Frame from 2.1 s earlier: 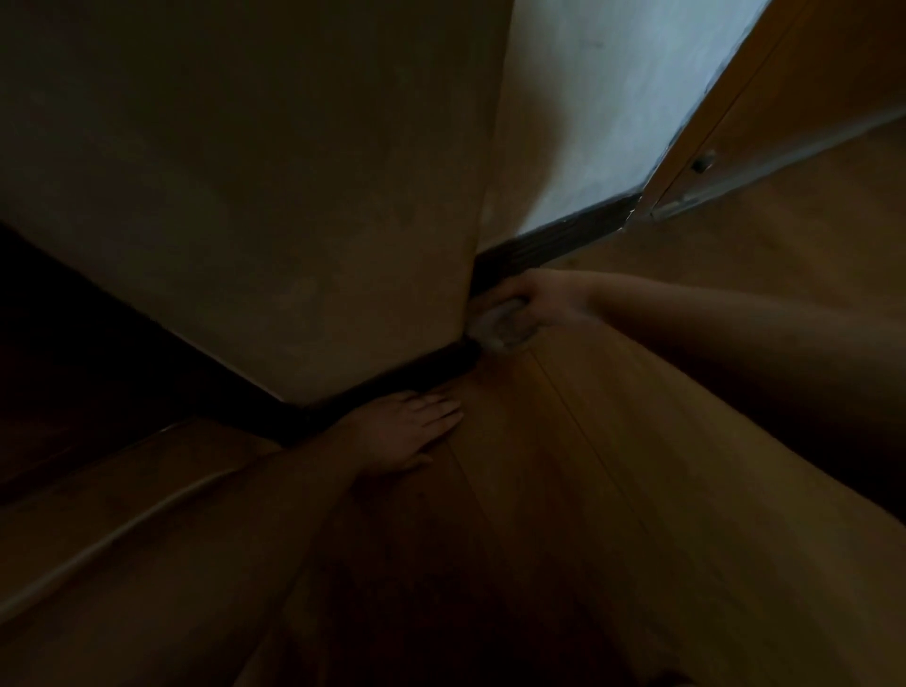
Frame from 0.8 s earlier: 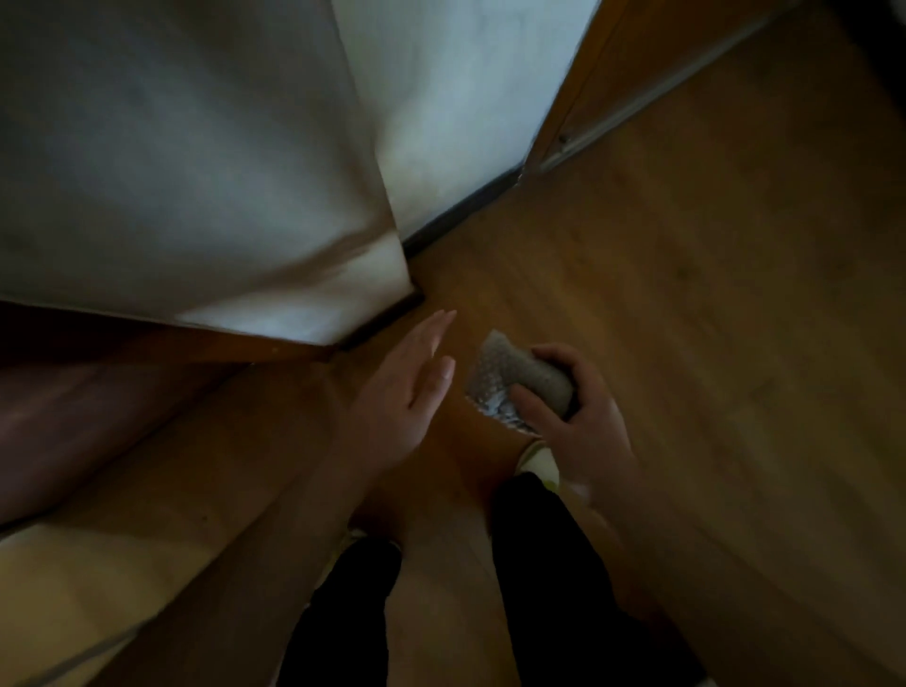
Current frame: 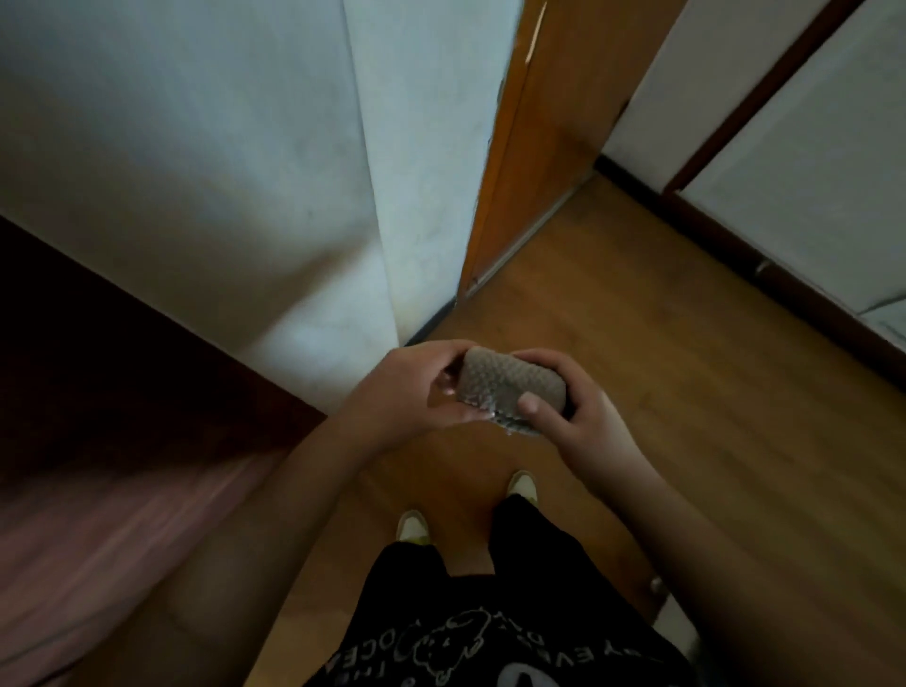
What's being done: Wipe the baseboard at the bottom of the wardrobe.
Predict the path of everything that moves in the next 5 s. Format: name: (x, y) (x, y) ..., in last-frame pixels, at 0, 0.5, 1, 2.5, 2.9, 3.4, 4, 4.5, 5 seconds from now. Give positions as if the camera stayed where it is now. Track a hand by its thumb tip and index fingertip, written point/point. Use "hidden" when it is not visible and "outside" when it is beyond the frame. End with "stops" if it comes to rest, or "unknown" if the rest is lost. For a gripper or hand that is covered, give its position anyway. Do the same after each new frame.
rolled grey cleaning cloth: (510, 387) (711, 323) outside outside outside (872, 7) (795, 77) (682, 157) (642, 179)
left hand: (489, 406)/(486, 354) (697, 318)/(654, 289) outside outside outside (725, 37)/(734, 19) (670, 106)/(681, 91) (613, 167)/(619, 153) (597, 203)/(598, 186)
right hand: (513, 392)/(512, 358) (701, 357)/(724, 304) outside outside (901, 15)/outside (847, 17)/outside (783, 80)/(804, 74) (673, 160)/(687, 155) (639, 178)/(645, 181)

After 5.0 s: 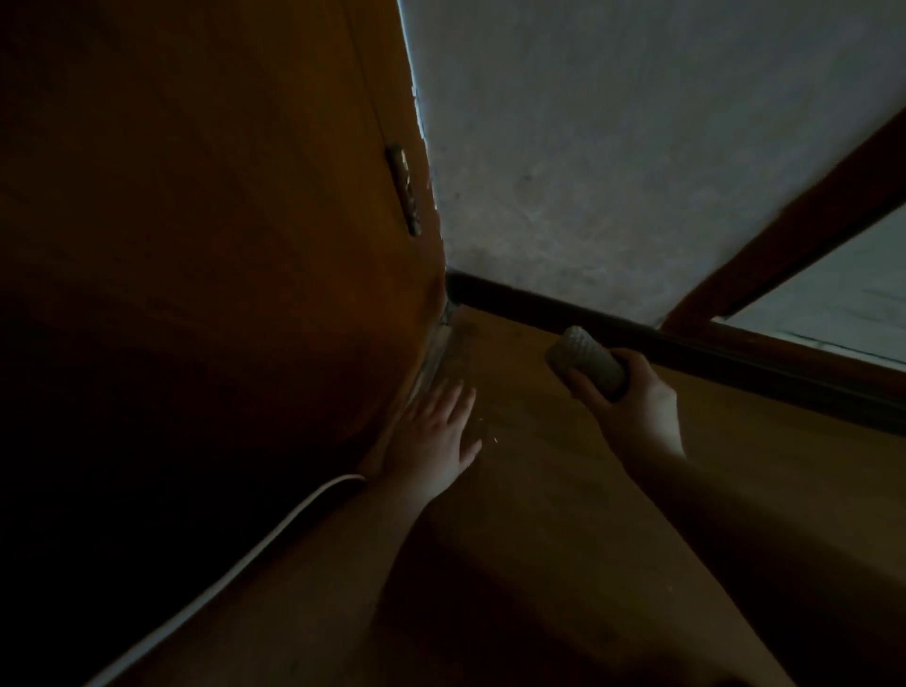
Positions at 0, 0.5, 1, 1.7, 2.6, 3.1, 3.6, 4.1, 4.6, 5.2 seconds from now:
rolled grey cleaning cloth: (586, 361) (458, 318) (467, 313) (682, 379) (453, 299) (560, 330) (730, 382) (522, 324) (472, 284) (679, 351)
left hand: (486, 438)/(472, 379) (461, 485)/(451, 397) (456, 480)/(454, 399) (485, 487)/(471, 401) (478, 483)/(472, 405) (479, 486)/(472, 402) (479, 489)/(473, 400) (477, 487)/(480, 400) (475, 488)/(479, 400) (523, 490)/(526, 409)
right hand: (574, 376)/(598, 348) (454, 331)/(473, 308) (466, 324)/(493, 307) (674, 393)/(714, 379) (445, 311)/(465, 293) (551, 341)/(575, 322) (715, 392)/(751, 385) (513, 337)/(535, 315) (470, 293)/(490, 282) (665, 359)/(690, 352)

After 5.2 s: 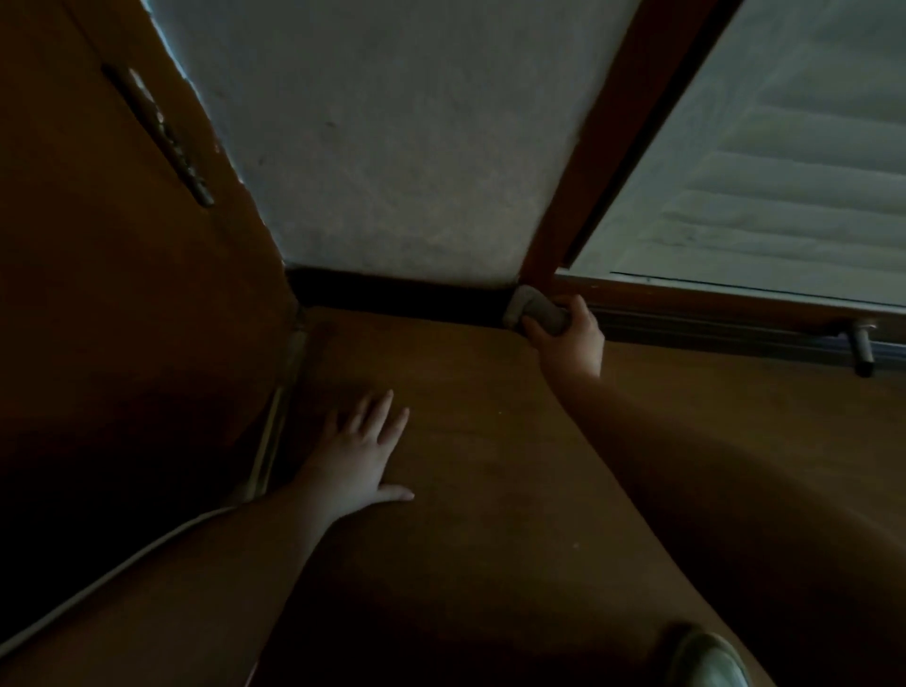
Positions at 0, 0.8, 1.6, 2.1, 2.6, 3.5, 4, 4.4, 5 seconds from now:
rolled grey cleaning cloth: (537, 309) (628, 391) (531, 342) (678, 359) (602, 385) (763, 354) (551, 336) (613, 320) (797, 378)
left hand: (417, 491)/(405, 403) (512, 473)/(502, 381) (512, 484)/(505, 384) (509, 483)/(504, 384) (511, 485)/(503, 384) (511, 482)/(508, 380) stops
right hand: (526, 319)/(547, 308) (617, 404)/(646, 380) (527, 352)/(548, 329) (670, 371)/(698, 356) (594, 398)/(621, 377) (757, 368)/(783, 353) (547, 350)/(564, 321) (609, 330)/(628, 310) (783, 391)/(821, 362)

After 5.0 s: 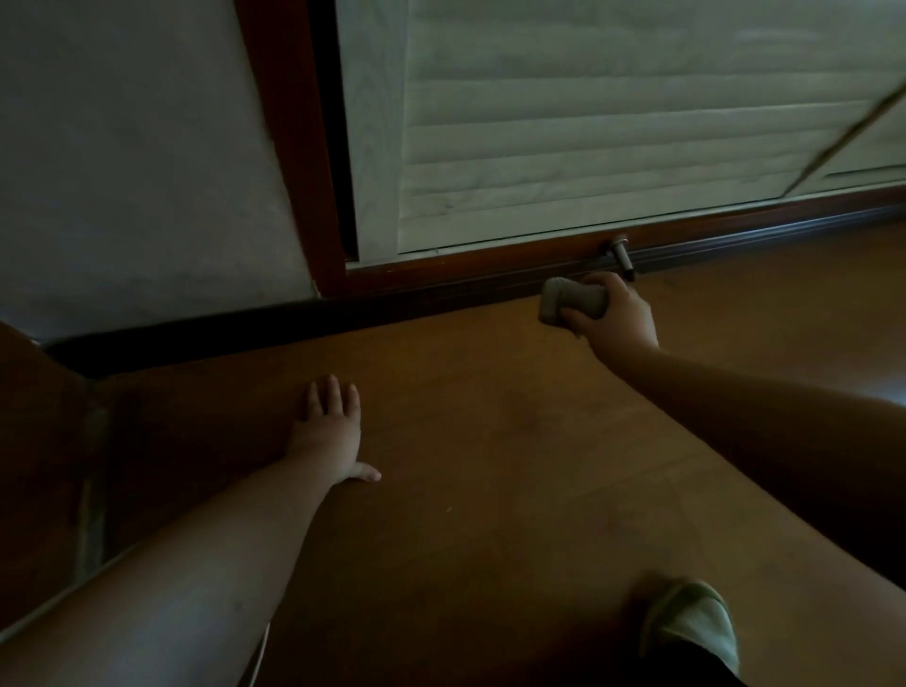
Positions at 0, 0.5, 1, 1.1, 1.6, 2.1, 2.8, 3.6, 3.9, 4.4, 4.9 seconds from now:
rolled grey cleaning cloth: (572, 300) (625, 316) (548, 310) (547, 315) (542, 316) (544, 315) (499, 314) (614, 298) (526, 313) (576, 291) (629, 294)
left hand: (378, 473)/(352, 381) (458, 462)/(444, 394) (485, 483)/(484, 387) (481, 487)/(486, 389) (489, 442)/(483, 392) (486, 424)/(471, 368) (521, 415)/(488, 346) (544, 400)/(513, 333) stops
right hand: (564, 314)/(585, 282) (619, 325)/(634, 302) (545, 325)/(556, 299) (543, 326)/(554, 303) (541, 326)/(553, 306) (540, 327)/(553, 305) (501, 323)/(509, 299) (610, 311)/(625, 293) (523, 328)/(534, 305) (567, 300)/(585, 286) (618, 299)/(637, 296)

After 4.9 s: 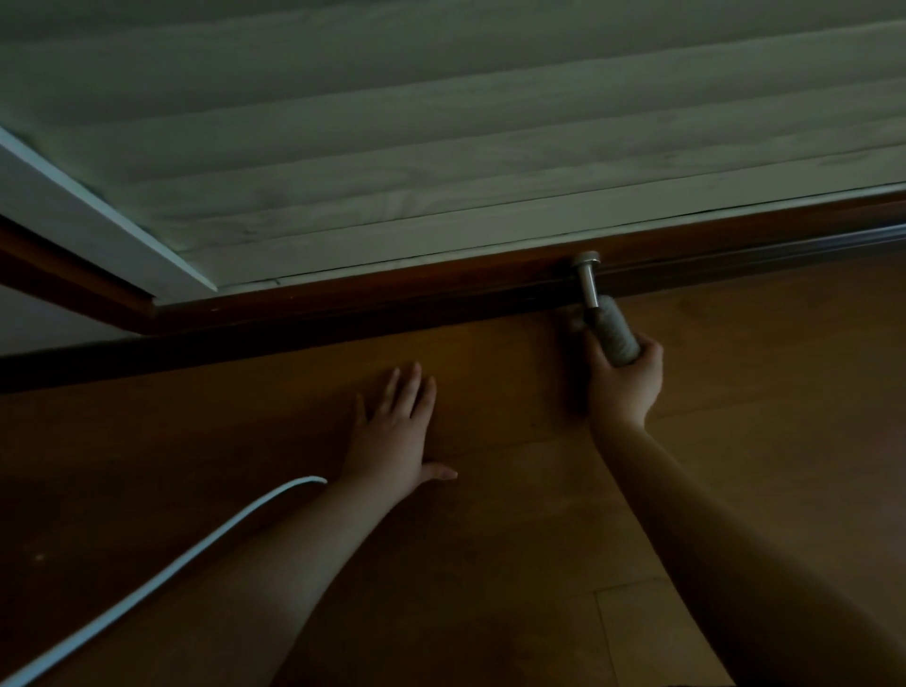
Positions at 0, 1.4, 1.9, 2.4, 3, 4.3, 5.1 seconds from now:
rolled grey cleaning cloth: (609, 330) (608, 310) (693, 296) (611, 315) (717, 298) (761, 287) (618, 289)
left hand: (458, 468)/(431, 372) (458, 467)/(432, 373) (548, 472)/(549, 366) (546, 472)/(554, 367) stops
right hand: (587, 338)/(625, 331) (589, 327)/(618, 295) (671, 311)/(705, 285) (596, 332)/(621, 300) (703, 313)/(735, 285) (734, 307)/(782, 280) (607, 314)/(630, 273)

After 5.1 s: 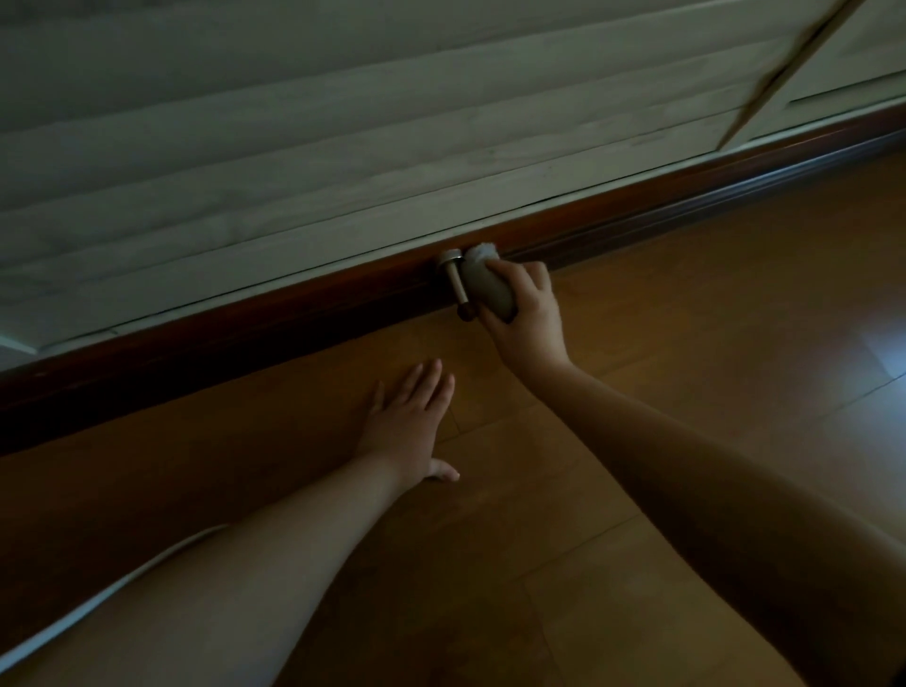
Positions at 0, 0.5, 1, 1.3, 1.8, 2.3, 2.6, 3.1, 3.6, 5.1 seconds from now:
rolled grey cleaning cloth: (488, 280) (497, 345) (411, 429) (387, 482) (383, 569) hidden hidden hidden hidden hidden
left hand: (460, 469)/(451, 368) (357, 444)/(369, 382) (205, 492)/(210, 425) (129, 554)/(140, 480) outside unknown
right hand: (483, 306)/(496, 264) (484, 368)/(510, 326) (400, 458)/(418, 400) (379, 518)/(394, 449) (370, 621)/(397, 514) unknown

